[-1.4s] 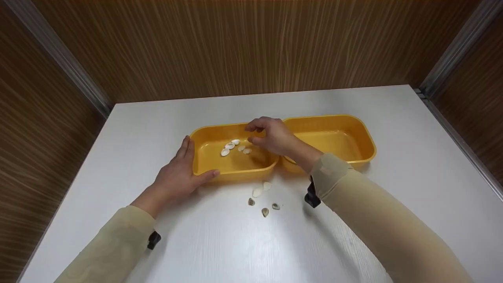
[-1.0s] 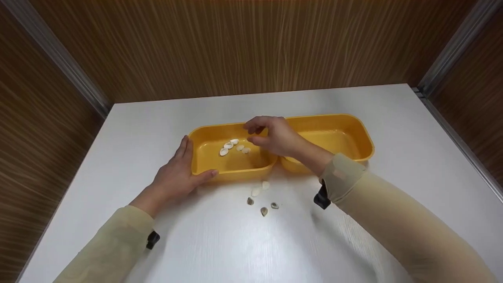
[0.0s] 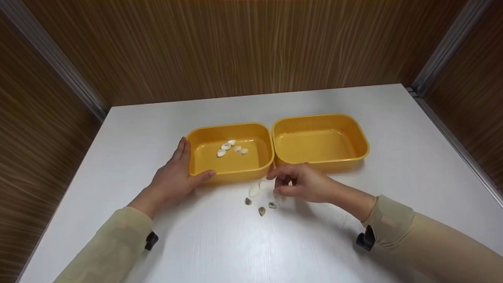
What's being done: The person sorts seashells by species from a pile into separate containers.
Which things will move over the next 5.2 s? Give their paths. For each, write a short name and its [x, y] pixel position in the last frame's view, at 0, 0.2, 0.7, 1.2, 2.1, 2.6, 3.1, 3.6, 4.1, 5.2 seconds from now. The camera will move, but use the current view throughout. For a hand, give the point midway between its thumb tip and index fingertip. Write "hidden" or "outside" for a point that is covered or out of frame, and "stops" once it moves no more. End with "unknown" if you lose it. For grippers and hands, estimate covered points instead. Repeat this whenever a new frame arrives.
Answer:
rounded white seashell: [263, 185] [263, 185] [263, 185] [263, 185] [266, 193] [268, 194] [268, 195] [269, 194] [269, 192] [258, 173]
right hand: [276, 185] [277, 190] [272, 189] [271, 188] [271, 193] [273, 195] [274, 195] [275, 195] [276, 191] [264, 174]

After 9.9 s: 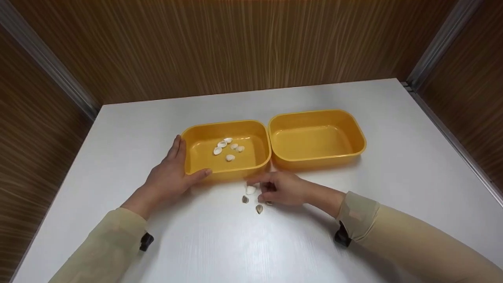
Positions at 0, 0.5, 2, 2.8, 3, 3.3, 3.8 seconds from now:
larger white seashell: [251, 189] [252, 194] [253, 195] [257, 189] [259, 187] [258, 179] [244, 146]
right hand: [257, 189] [258, 195] [260, 194] [264, 190] [266, 188] [265, 179] [251, 147]

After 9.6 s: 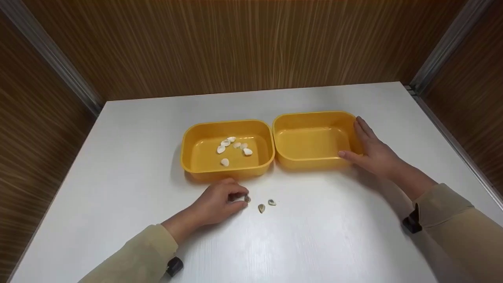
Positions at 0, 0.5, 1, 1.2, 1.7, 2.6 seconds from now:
small brown seashell: [248, 199] [248, 200] [248, 201] [247, 202] [245, 199] [253, 189]
left hand: [252, 199] [252, 199] [251, 201] [250, 202] [249, 199] [259, 187]

